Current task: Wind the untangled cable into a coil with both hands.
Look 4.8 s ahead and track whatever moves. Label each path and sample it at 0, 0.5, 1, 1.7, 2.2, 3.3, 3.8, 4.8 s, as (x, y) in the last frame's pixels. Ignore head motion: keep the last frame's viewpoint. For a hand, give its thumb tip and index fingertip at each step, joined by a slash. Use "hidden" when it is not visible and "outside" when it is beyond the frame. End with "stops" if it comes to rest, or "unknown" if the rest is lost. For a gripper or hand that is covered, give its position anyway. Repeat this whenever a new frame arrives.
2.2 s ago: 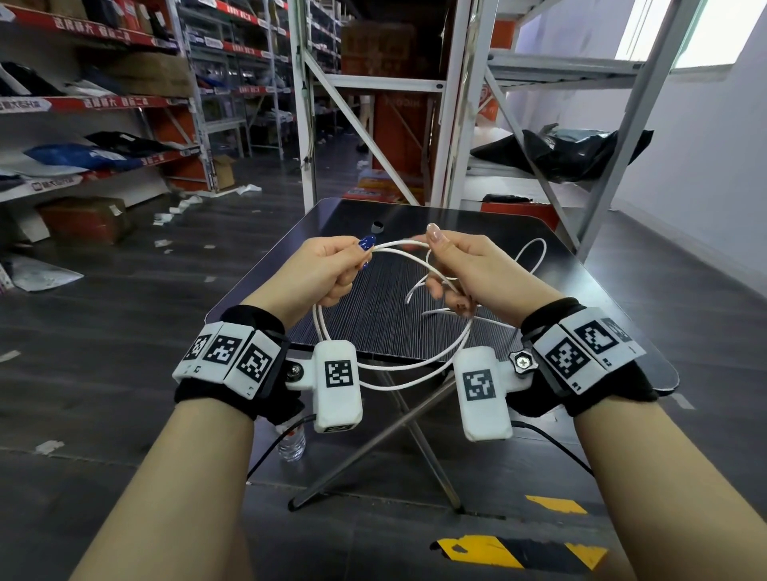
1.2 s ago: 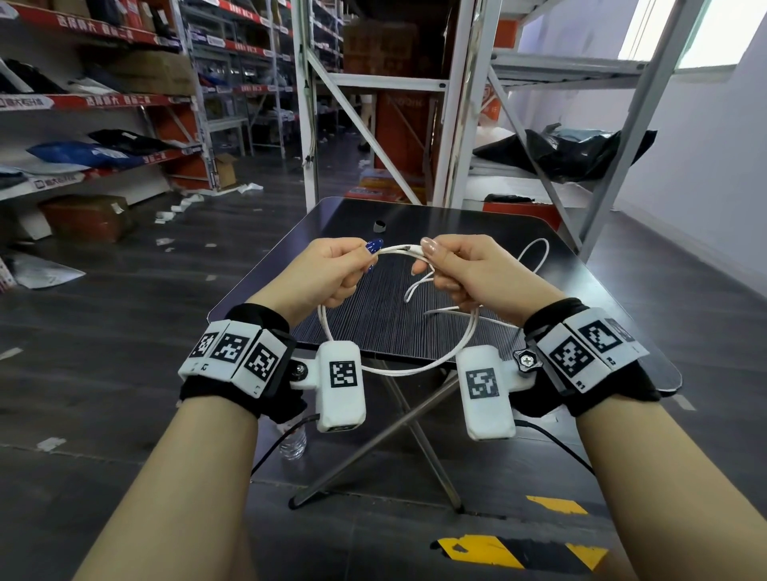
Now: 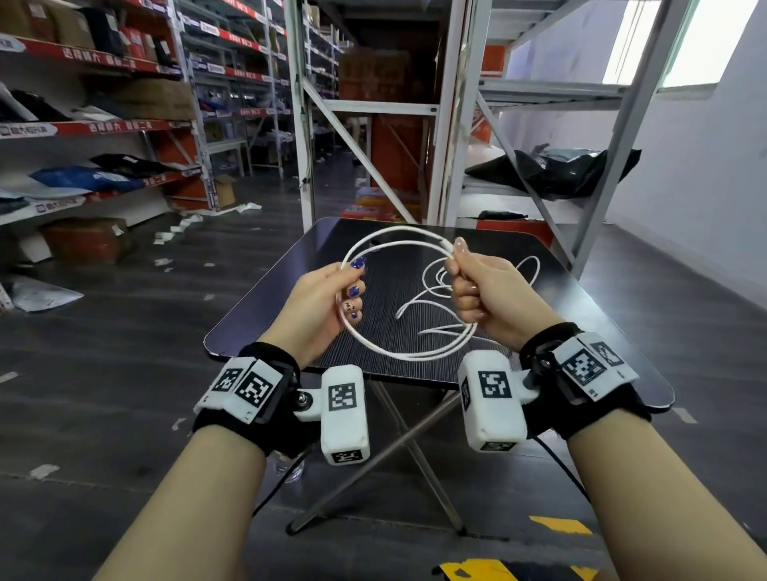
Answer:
white cable: (403, 240) (387, 274) (402, 286) (403, 290) (418, 313) (444, 291) (437, 325) (424, 359)
left hand: (359, 266)/(360, 275) (351, 272)/(360, 288) (399, 284)/(402, 285) (389, 266)/(398, 288) (364, 260)/(383, 282) (423, 271)/(435, 276) (397, 271)/(391, 290) (367, 257)/(359, 296)
right hand: (454, 238)/(455, 271) (417, 262)/(429, 300) (414, 253)/(407, 301) (394, 296)/(388, 319) (484, 225)/(474, 239) (496, 261)/(498, 266) (476, 279)/(482, 284) (477, 295)/(491, 308)

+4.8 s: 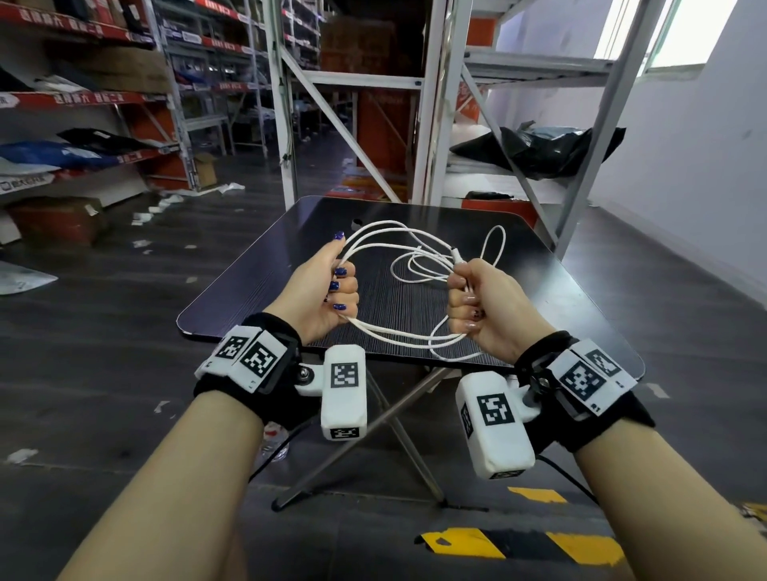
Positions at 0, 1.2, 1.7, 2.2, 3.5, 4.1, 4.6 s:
white cable: (401, 335) (387, 327) (379, 288) (381, 292) (381, 289) (382, 290) (383, 300)
left hand: (344, 233)/(335, 272) (329, 228)/(318, 259) (325, 201)/(309, 239) (348, 223)/(320, 260) (332, 199)/(316, 241) (310, 200)/(299, 235) (317, 219)/(308, 246)
right hand: (456, 271)/(469, 284) (448, 252)/(457, 285) (425, 228)/(416, 221) (350, 245)/(345, 254) (415, 236)/(429, 274) (417, 223)/(427, 256) (419, 215)/(392, 207)

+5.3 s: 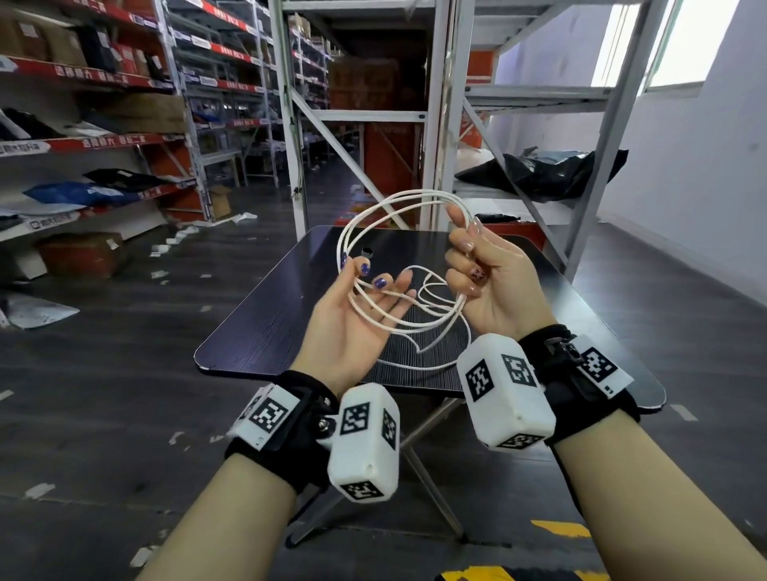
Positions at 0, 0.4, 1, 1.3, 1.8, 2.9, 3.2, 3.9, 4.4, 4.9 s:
white cable: (413, 321) (421, 315) (431, 302) (440, 293) (427, 303) (404, 329) (410, 331) (374, 350) (384, 342) (391, 344)
left hand: (353, 257)/(364, 271) (353, 264)/(360, 274) (365, 285)/(387, 307) (410, 317)/(443, 346) (410, 294)/(424, 299) (329, 276)/(334, 285) (341, 279)/(352, 291) (318, 266)/(306, 285) (322, 274)/(313, 293) (323, 265)/(315, 287)
right hand: (466, 229)/(448, 214) (476, 236)/(457, 225) (489, 236)/(504, 246) (519, 220)/(504, 236) (496, 229)/(472, 248) (474, 255)/(430, 267) (499, 251)/(454, 265) (431, 288)/(431, 312) (443, 271)/(420, 278) (450, 268)/(422, 277)

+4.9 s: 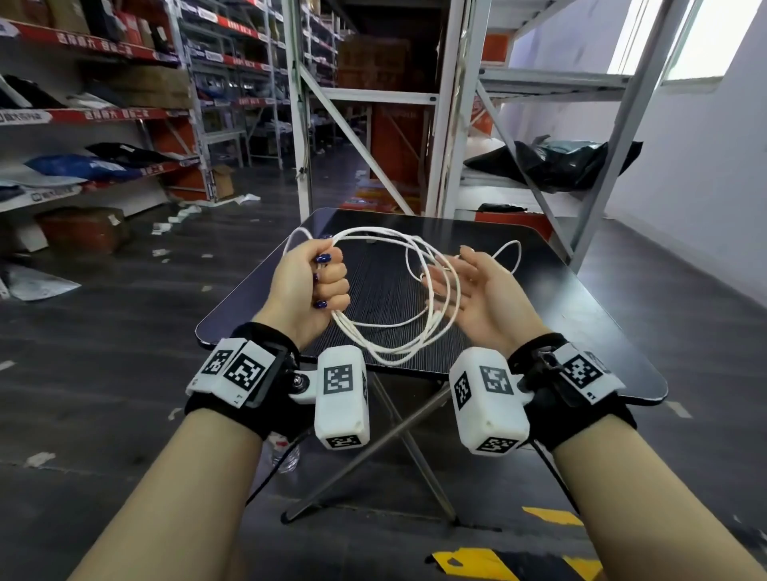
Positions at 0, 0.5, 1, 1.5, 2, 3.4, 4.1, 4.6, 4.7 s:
white cable: (395, 325) (399, 326) (406, 311) (413, 296) (423, 302) (407, 375) stops
left hand: (329, 242)/(321, 263) (386, 296)/(364, 309) (376, 279)/(349, 304) (361, 254)/(342, 280) (377, 251)/(356, 281) (394, 252)/(375, 281) (381, 244)/(380, 283) (384, 249)/(365, 281) (383, 247)/(367, 282)
right hand: (458, 250)/(429, 259) (386, 285)/(342, 244) (424, 265)/(429, 283) (486, 249)/(485, 256) (489, 284)/(483, 279) (402, 257)/(402, 283) (419, 243)/(419, 284) (419, 250)/(414, 293) (418, 251)/(409, 294)

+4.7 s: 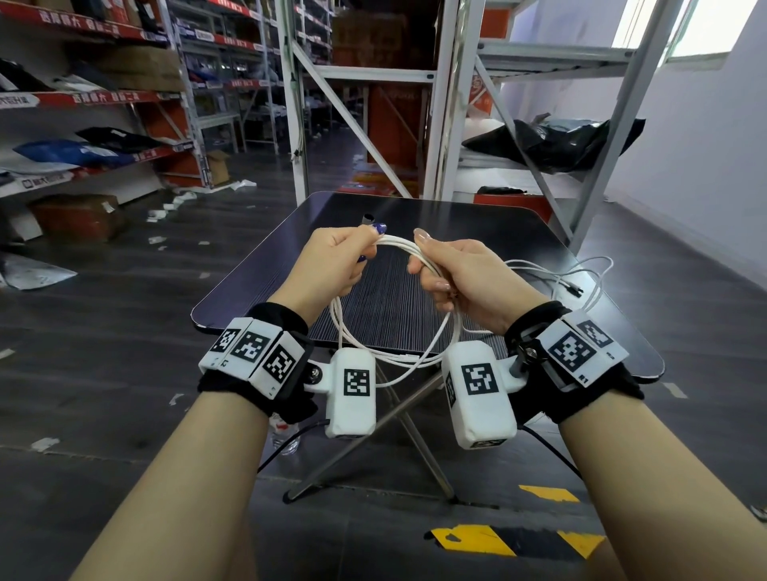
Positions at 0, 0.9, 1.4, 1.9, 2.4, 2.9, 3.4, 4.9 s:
white cable: (401, 356) (433, 256) (433, 253) (422, 281) (412, 294) (422, 292) (421, 295) (425, 301)
left hand: (378, 227)/(362, 261) (401, 247)/(415, 295) (424, 246)/(444, 249) (363, 234)/(372, 248) (381, 244)/(381, 250) (370, 236)/(378, 246) (350, 229)/(355, 250) (369, 249)/(383, 246)
right hand: (415, 230)/(405, 274) (536, 160)/(508, 197) (522, 179)/(492, 213) (501, 210)/(486, 240) (475, 206)/(464, 244) (499, 214)/(492, 247) (496, 227)/(494, 254) (499, 233)/(509, 261)

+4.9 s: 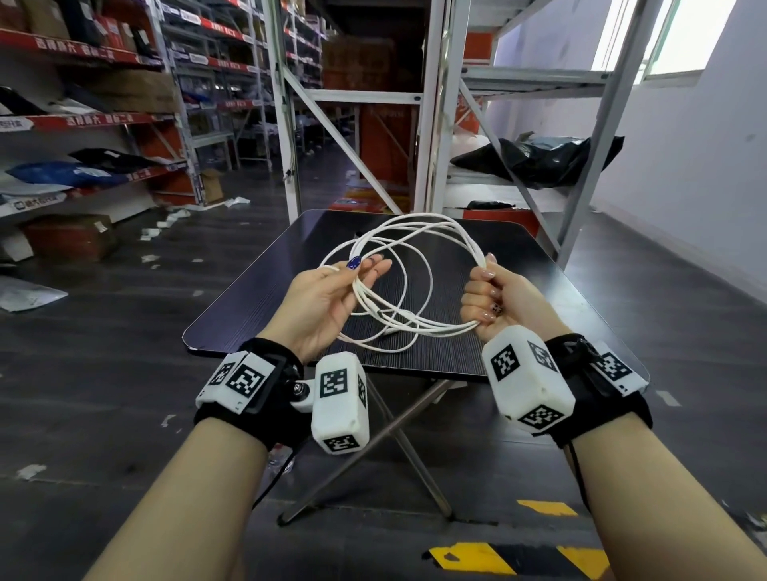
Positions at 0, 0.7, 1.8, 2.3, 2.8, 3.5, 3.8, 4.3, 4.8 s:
white cable: (413, 320) (400, 335) (395, 287) (436, 305) (503, 323) (506, 338) (468, 287) (457, 268) (481, 402)
left hand: (357, 270)/(371, 267) (364, 275)/(364, 285) (339, 178)/(330, 212) (462, 163)/(419, 201) (561, 225)/(487, 235) (522, 168)/(470, 203) (400, 97)/(347, 147) (375, 115)/(308, 188) (519, 232)/(466, 264)
right hand: (484, 252)/(493, 280) (467, 253)/(474, 283) (468, 186)/(479, 229) (519, 237)/(507, 271) (577, 208)/(542, 174) (567, 221)/(537, 285) (579, 285)/(567, 325) (711, 344)/(709, 354) (505, 179)/(463, 222)

